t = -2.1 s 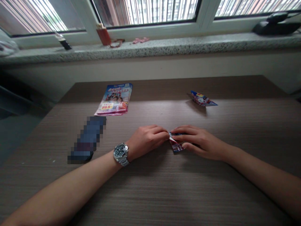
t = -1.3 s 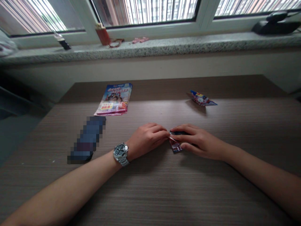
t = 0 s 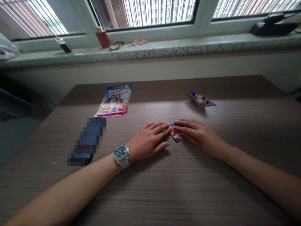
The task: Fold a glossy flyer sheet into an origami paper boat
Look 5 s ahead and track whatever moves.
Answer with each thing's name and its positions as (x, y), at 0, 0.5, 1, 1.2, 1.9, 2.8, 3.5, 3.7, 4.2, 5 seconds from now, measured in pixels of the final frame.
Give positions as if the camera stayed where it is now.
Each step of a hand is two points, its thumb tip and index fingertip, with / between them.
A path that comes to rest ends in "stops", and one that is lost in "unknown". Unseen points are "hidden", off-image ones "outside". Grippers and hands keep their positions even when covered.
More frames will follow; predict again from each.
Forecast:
folded glossy flyer sheet: (175, 132) (177, 130) (177, 132) (176, 132) (177, 130) (173, 126) (171, 126) (172, 126) (172, 126) (170, 127)
right hand: (182, 135)/(173, 128) (179, 139)/(172, 122) (176, 145)/(171, 123) (176, 145)/(171, 123) (176, 140)/(174, 120) (177, 139)/(175, 117) (176, 141)/(171, 121) (176, 139)/(172, 120) (177, 136)/(174, 118) (181, 134)/(173, 126)

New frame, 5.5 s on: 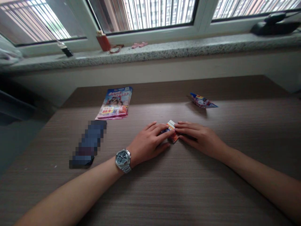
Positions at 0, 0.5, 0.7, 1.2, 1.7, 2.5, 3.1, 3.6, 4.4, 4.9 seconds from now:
folded glossy flyer sheet: (172, 131) (172, 133) (172, 133) (171, 135) stops
left hand: (169, 144)/(176, 132) (168, 143)/(174, 135) (168, 143)/(174, 135) (168, 141)/(172, 136) (168, 141)/(173, 137) (164, 137)/(161, 136) (163, 135)/(161, 134) (163, 134)/(159, 134) (163, 133)/(159, 134) (164, 132)/(167, 128)
right hand: (182, 137)/(174, 131) (181, 140)/(176, 135) (182, 142)/(175, 138) (181, 142)/(176, 139) (182, 139)/(179, 138) (180, 135)/(181, 136) (181, 135)/(181, 135) (181, 134)/(181, 134) (180, 134)/(180, 134) (180, 135)/(172, 129)

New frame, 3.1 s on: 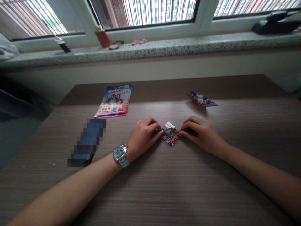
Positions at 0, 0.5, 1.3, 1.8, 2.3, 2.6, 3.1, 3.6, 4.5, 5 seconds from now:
folded glossy flyer sheet: (171, 134) (171, 134) (170, 135) (170, 135) (171, 137) (173, 139) (173, 138) (173, 139) (172, 141) (174, 136)
left hand: (162, 133)/(161, 132) (163, 132)/(159, 132) (163, 131)/(159, 132) (163, 130)/(167, 126) (166, 136)/(172, 131) (168, 138)/(174, 133) (168, 135)/(171, 129) (169, 136)/(172, 130) (170, 136)/(174, 132) (167, 128)/(167, 129)
right hand: (181, 133)/(181, 133) (180, 132)/(181, 132) (180, 132)/(180, 132) (180, 133)/(171, 127) (179, 133)/(173, 130) (177, 134)/(174, 128) (177, 135)/(172, 128) (177, 136)/(174, 128) (179, 133)/(178, 138) (182, 128)/(182, 132)

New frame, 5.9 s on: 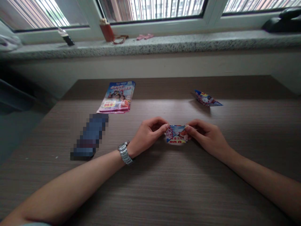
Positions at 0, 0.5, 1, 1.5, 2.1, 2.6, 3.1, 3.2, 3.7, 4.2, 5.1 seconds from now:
folded glossy flyer sheet: (176, 134) (177, 135) (177, 137) (177, 136) (177, 136) (177, 136) (178, 136) (178, 136) (178, 135) (177, 139) (175, 140)
left hand: (171, 127)/(170, 129) (173, 130)/(173, 129) (172, 130)/(171, 130) (173, 129)/(171, 130) (171, 128)/(171, 129) (171, 127)/(172, 130) (171, 128)/(171, 130) (171, 128)/(171, 129) (169, 126)/(171, 130) (174, 131)/(173, 134) (176, 136)/(174, 137)
right hand: (185, 128)/(184, 131) (186, 127)/(184, 132) (185, 128)/(184, 134) (183, 131)/(182, 133) (185, 128)/(184, 133) (186, 128)/(184, 132) (186, 128)/(184, 132) (186, 128)/(184, 132) (186, 127)/(185, 131) (185, 130)/(182, 135) (183, 133)/(180, 136)

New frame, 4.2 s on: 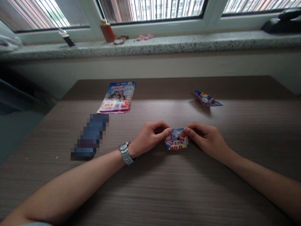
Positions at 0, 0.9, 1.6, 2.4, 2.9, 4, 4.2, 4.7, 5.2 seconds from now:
left hand: (174, 131)/(173, 134) (176, 136)/(174, 137) (175, 132)/(172, 131) (177, 138)/(181, 130) (170, 128)/(169, 127) (172, 131)/(171, 131) (172, 131)/(172, 131) (170, 129)/(171, 128) (166, 129)/(166, 130)
right hand: (184, 130)/(182, 135) (183, 133)/(180, 136) (178, 139)/(175, 137) (179, 143)/(178, 145) (181, 134)/(177, 134) (183, 130)/(182, 136) (183, 130)/(182, 135) (182, 131)/(179, 127) (181, 143)/(170, 131)

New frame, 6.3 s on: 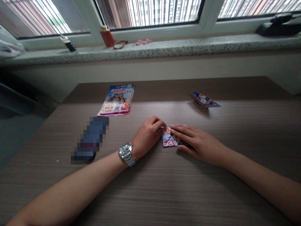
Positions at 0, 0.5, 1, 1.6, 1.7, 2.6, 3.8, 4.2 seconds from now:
folded glossy flyer sheet: (172, 136) (174, 134) (175, 132) (175, 132) (175, 132) (176, 131) stops
left hand: (164, 129)/(166, 129) (171, 140)/(174, 132) (171, 144)/(175, 130) (171, 147)/(176, 131) (171, 147)/(176, 131) (173, 149)/(177, 130) (170, 157)/(178, 136) (171, 155)/(177, 135)
right hand: (179, 146)/(170, 131) (180, 144)/(171, 128) (182, 141)/(173, 126) (183, 136)/(174, 125) (184, 134)/(175, 124) (185, 133)/(177, 119) (183, 136)/(175, 123) (180, 137)/(172, 121)

